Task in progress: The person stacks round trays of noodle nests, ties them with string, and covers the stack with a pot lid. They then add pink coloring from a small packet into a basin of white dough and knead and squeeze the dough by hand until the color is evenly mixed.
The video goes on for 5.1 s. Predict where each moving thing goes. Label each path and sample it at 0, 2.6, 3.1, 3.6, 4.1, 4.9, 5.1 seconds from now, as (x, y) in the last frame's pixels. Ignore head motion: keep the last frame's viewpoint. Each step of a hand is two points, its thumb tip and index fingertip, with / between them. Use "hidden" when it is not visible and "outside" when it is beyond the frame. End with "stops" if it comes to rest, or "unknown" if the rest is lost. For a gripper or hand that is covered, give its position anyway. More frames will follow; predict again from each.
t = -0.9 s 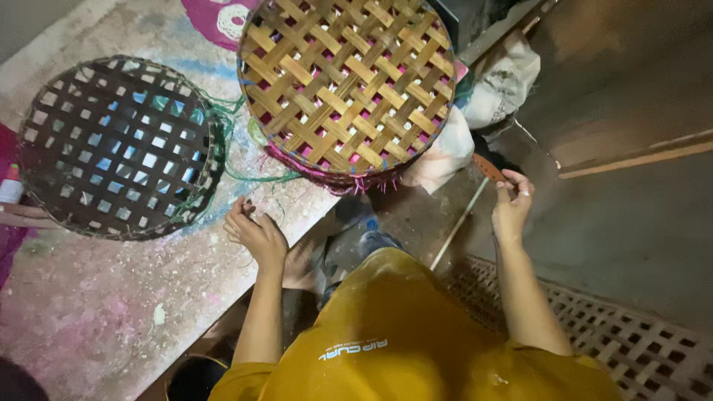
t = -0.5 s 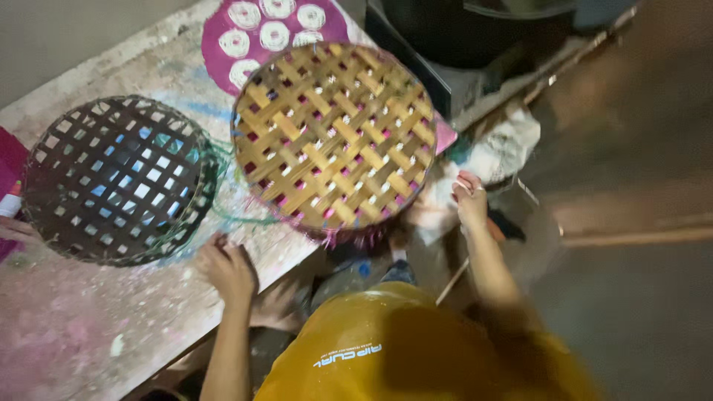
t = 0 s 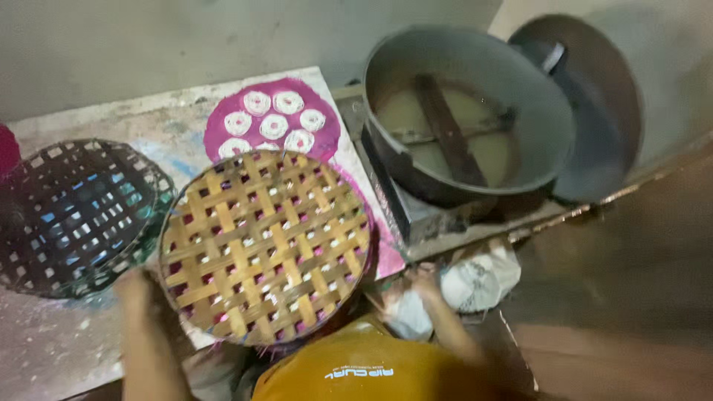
stack of round woven bamboo trays: (267, 247) (455, 75) (459, 83) (451, 137) stops
pink mesh mat with eight white noodle nests: (273, 123) (273, 123) (273, 123) (273, 123) (273, 123) (235, 116) (199, 115)
right hand: (400, 260)/(409, 259) outside/(666, 1) (642, 77)/(637, 70) (616, 169)/(639, 152) (301, 128)/(312, 118) (269, 91)/(278, 92) (240, 86)/(247, 82)

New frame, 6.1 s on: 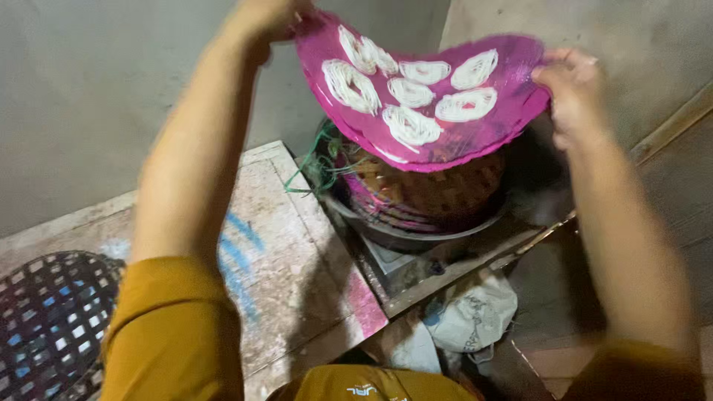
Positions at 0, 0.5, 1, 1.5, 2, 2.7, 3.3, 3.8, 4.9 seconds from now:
pink mesh mat with eight white noodle nests: (414, 100) (417, 138) (417, 139) (417, 139) (417, 139) (417, 139) (417, 139) hidden hidden
large metal pot lid: (540, 167) (540, 167) (540, 167) (536, 124) (537, 127) (534, 133) (527, 120) (428, 142) (406, 156)
left hand: (330, 15)/(327, 11) (352, 95)/(341, 88) (314, 169)/(311, 169) (286, 253)/(273, 248) (390, 326)/(391, 314) unknown
right hand: (533, 70)/(533, 55) (502, 141)/(511, 129) (596, 147)/(592, 142) (547, 139)/(550, 131) (537, 117)/(531, 111) (531, 114)/(525, 119) (572, 72)/(576, 83) (424, 80)/(436, 71) (405, 95)/(416, 89)

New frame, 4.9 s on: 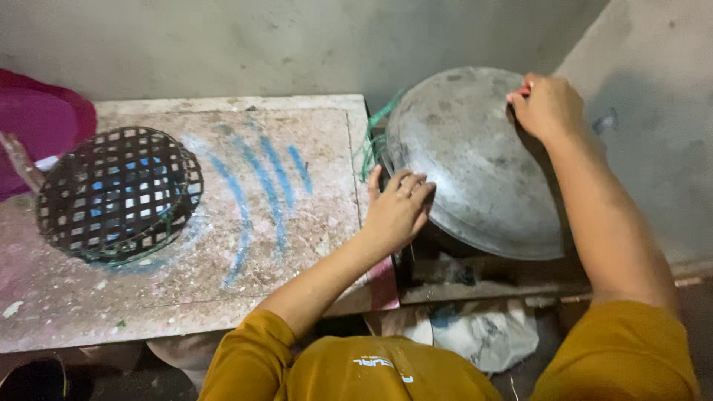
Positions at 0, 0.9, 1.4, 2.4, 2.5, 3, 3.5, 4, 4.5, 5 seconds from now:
left hand: (425, 209)/(430, 186) (383, 239)/(392, 211) (211, 358)/(195, 339) (50, 393)/(36, 376) (18, 375)/(4, 359) outside outside outside outside outside
right hand: (509, 95)/(525, 93) (514, 92)/(532, 77) (253, 265)/(251, 256) (195, 275)/(202, 262) (191, 266)/(198, 254) outside outside outside outside outside

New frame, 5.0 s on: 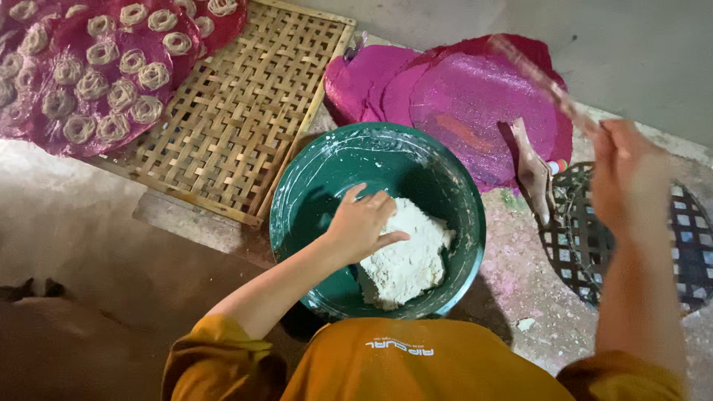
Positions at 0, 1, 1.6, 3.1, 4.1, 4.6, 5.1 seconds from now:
flat bamboo stick: (543, 84) (475, 118) stops
small plastic packet of coloring: (353, 49) (345, 32) (348, 13) (396, 167) (391, 172) (389, 174) (384, 173)
left hand: (398, 240)/(385, 213) (413, 241)/(417, 217) (412, 201)/(414, 162) (390, 175)/(389, 163) (390, 178)/(389, 168) (390, 181)/(387, 172) (386, 173)/(384, 172)
right hand: (588, 140)/(587, 143) (347, 33)/(347, 21) (384, 23)/(369, 8) (400, 175)/(399, 173) (396, 179)/(398, 178) (396, 178)/(398, 174) (396, 177)/(401, 173)

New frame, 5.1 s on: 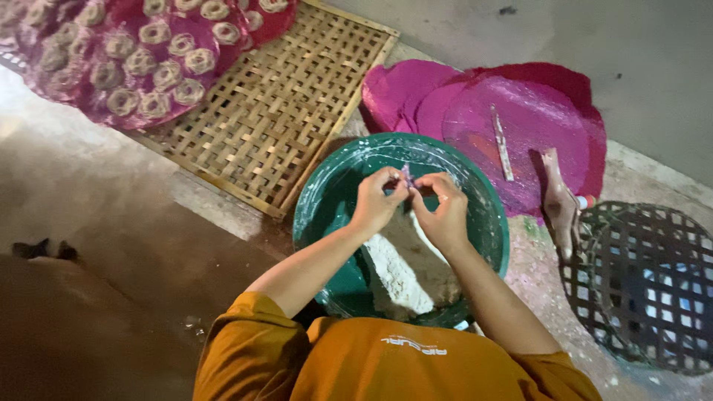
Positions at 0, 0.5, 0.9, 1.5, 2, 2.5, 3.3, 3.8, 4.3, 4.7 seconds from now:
small plastic packet of coloring: (407, 183) (414, 182) (406, 181) (405, 185) (403, 172) (400, 179) (410, 186) (404, 185) (402, 167) (396, 171)
left hand: (405, 184)/(403, 183) (415, 186)/(410, 180) (396, 190)/(396, 177) (394, 189)/(397, 177) (397, 174)/(391, 160) (399, 181)/(399, 171) (406, 191)/(403, 183) (403, 183)/(404, 184) (407, 160)/(412, 162) (413, 186)/(385, 154)
right hand: (415, 190)/(421, 186) (419, 185)/(423, 180) (436, 175)/(431, 171) (397, 196)/(409, 185) (407, 184)/(407, 168) (411, 177)/(413, 172) (416, 180)/(419, 183) (409, 184)/(412, 187) (401, 181)/(400, 162) (415, 195)/(420, 194)

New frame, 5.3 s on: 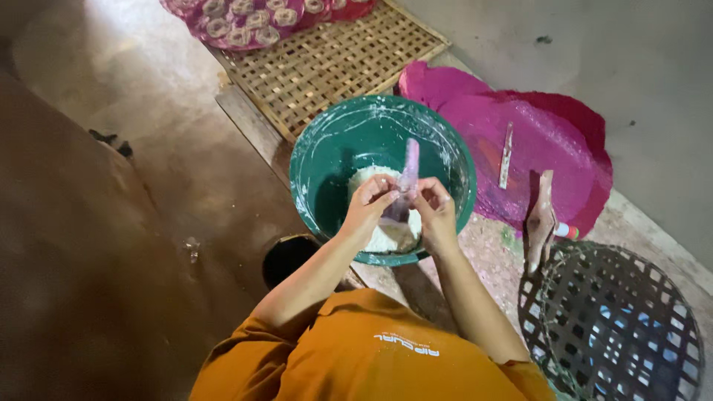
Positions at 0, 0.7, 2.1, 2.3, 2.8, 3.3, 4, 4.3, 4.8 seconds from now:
small plastic packet of coloring: (405, 182) (436, 243) (441, 255) (442, 255) (446, 258) (444, 252) (444, 258) (442, 253) (449, 261)
left hand: (395, 195)/(395, 185) (443, 260)/(455, 267) (453, 265)/(473, 285) (454, 266)/(474, 285) (459, 273)/(478, 289) (456, 268)/(474, 283) (456, 275)/(473, 289) (455, 269)/(471, 280) (459, 277)/(476, 288)
right hand: (411, 191)/(414, 189) (412, 217)/(422, 221) (413, 238)/(429, 241) (414, 238)/(429, 240) (418, 239)/(430, 242) (416, 230)/(428, 234) (413, 237)/(424, 239) (414, 228)/(425, 231) (422, 237)/(437, 242)

